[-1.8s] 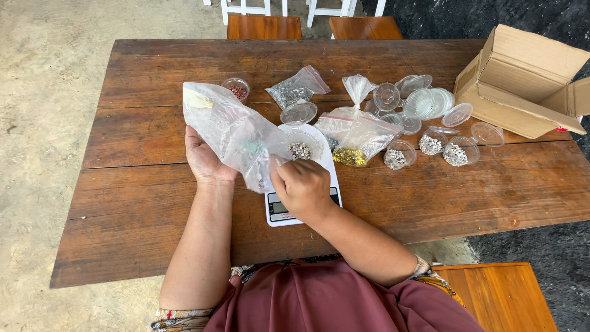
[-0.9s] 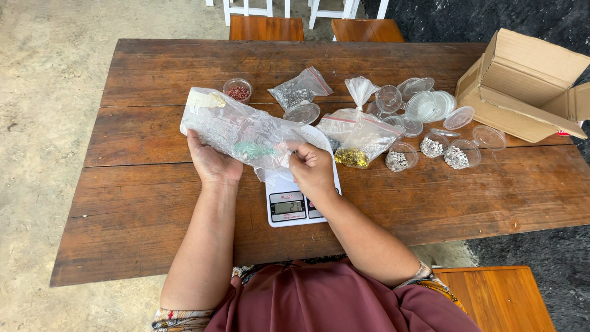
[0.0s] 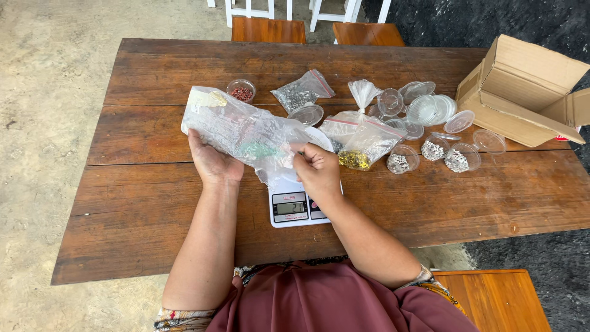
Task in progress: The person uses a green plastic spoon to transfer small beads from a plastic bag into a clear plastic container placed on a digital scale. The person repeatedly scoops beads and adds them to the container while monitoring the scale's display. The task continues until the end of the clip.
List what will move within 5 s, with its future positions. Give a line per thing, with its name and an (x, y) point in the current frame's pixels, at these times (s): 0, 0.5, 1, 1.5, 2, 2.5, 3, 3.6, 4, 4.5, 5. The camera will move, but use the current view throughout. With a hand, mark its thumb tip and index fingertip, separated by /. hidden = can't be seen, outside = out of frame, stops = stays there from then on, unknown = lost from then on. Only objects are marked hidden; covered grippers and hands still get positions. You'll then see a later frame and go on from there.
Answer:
green plastic spoon: (271, 151) (294, 147) (294, 146) (290, 155) (316, 147) (329, 144) (331, 140) (324, 145) (272, 143) (264, 162) (257, 160)
right hand: (296, 156)/(288, 157) (313, 149)/(307, 141) (312, 151)/(306, 142) (306, 156)/(297, 152) (342, 150)/(336, 141) (349, 148)/(345, 143) (352, 144)/(348, 140) (354, 151)/(350, 145) (299, 158)/(292, 151) (280, 176)/(268, 171) (273, 173)/(265, 168)

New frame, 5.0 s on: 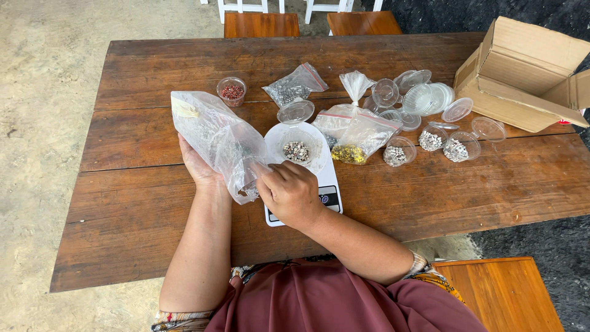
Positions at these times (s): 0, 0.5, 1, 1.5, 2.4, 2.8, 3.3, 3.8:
translucent plastic bead bag: (219, 138) (226, 136) (226, 137) (227, 134) (222, 136) (223, 137) (226, 138) (230, 132)
green plastic spoon: (245, 159) (256, 156) (254, 156) (252, 153) (315, 136) (308, 141) (242, 160) (234, 152)
right hand: (262, 171)/(254, 167) (268, 163)/(274, 172) (276, 159)/(271, 151) (279, 159)/(272, 149) (332, 147)/(329, 138) (337, 159)/(328, 152) (263, 173)/(244, 166) (254, 170)/(263, 180)

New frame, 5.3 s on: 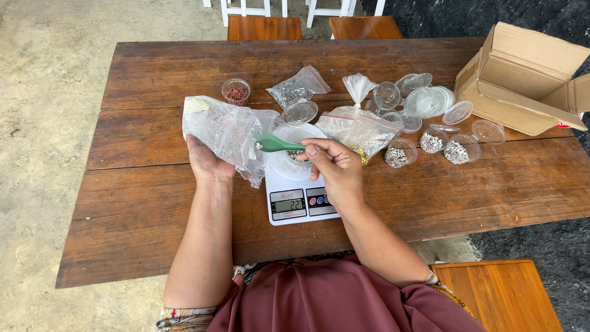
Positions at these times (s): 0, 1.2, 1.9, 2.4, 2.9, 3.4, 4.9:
green plastic spoon: (284, 146) (325, 133) (268, 152) (266, 147) (265, 153) (261, 154) (281, 153)
left hand: (196, 126)/(210, 112) (193, 128)/(212, 113) (195, 126)/(213, 110) (197, 128)/(217, 112) (198, 124)/(223, 108) (197, 127)/(219, 110) (195, 126)/(214, 113)
right hand: (308, 147)/(305, 140) (343, 152)/(342, 146) (291, 164)/(282, 157) (293, 169)/(284, 161) (281, 167)/(284, 176) (275, 163)/(276, 165) (290, 153)/(284, 151)

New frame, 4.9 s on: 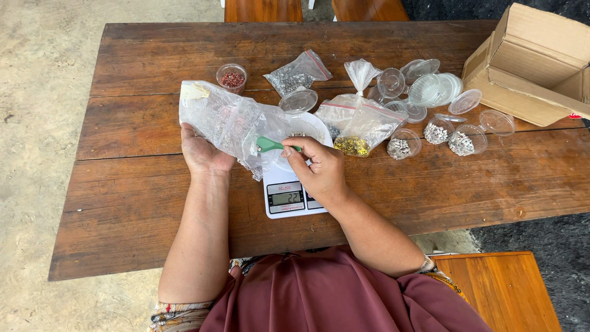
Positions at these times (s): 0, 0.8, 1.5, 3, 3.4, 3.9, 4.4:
green plastic spoon: (277, 146) (283, 136) (328, 125) (327, 127) (257, 154) (253, 148) (257, 146)
right hand: (287, 146)/(281, 143) (305, 136)/(301, 130) (352, 125)/(348, 122) (354, 138)/(351, 130) (279, 177)/(268, 167) (261, 153)/(274, 167) (281, 157)/(270, 147)

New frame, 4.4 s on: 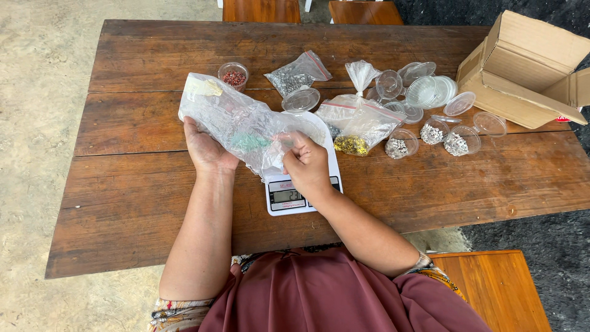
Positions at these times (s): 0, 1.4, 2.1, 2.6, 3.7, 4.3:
translucent plastic bead bag: (238, 123) (227, 122) (225, 121) (226, 121) (229, 123) (235, 120)
green plastic spoon: (261, 141) (320, 122) (322, 122) (326, 119) (260, 142) (257, 146)
right hand: (284, 152)/(274, 143) (344, 123)/(341, 119) (344, 126)/(341, 123) (349, 127)/(347, 122) (276, 155)/(277, 160) (277, 162)/(286, 170)

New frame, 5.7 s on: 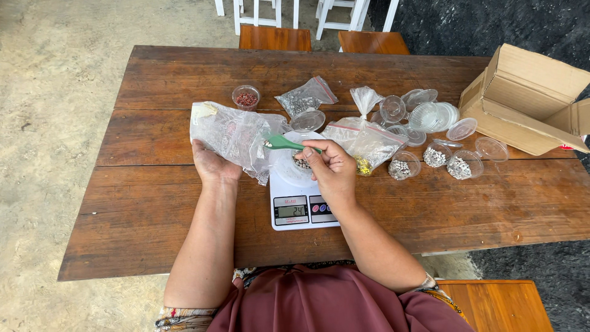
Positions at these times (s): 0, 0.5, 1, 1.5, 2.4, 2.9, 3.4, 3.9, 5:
green plastic spoon: (289, 145) (282, 157) (284, 157) (329, 143) (332, 137) (331, 138) (280, 164) (271, 160) (268, 158)
left hand: (197, 135)/(215, 119) (200, 134)/(217, 119) (201, 135)/(219, 119) (200, 133)/(218, 118) (207, 132)/(224, 118) (209, 131)/(224, 118) (208, 127)/(228, 112) (204, 130)/(226, 114) (200, 131)/(223, 117)
right hand: (306, 151)/(303, 143) (295, 158)/(290, 155) (296, 160)/(289, 156) (350, 146)/(349, 140) (354, 149)/(351, 142) (353, 150)/(351, 144) (307, 182)/(297, 179) (288, 168)/(297, 185) (286, 174)/(281, 161)

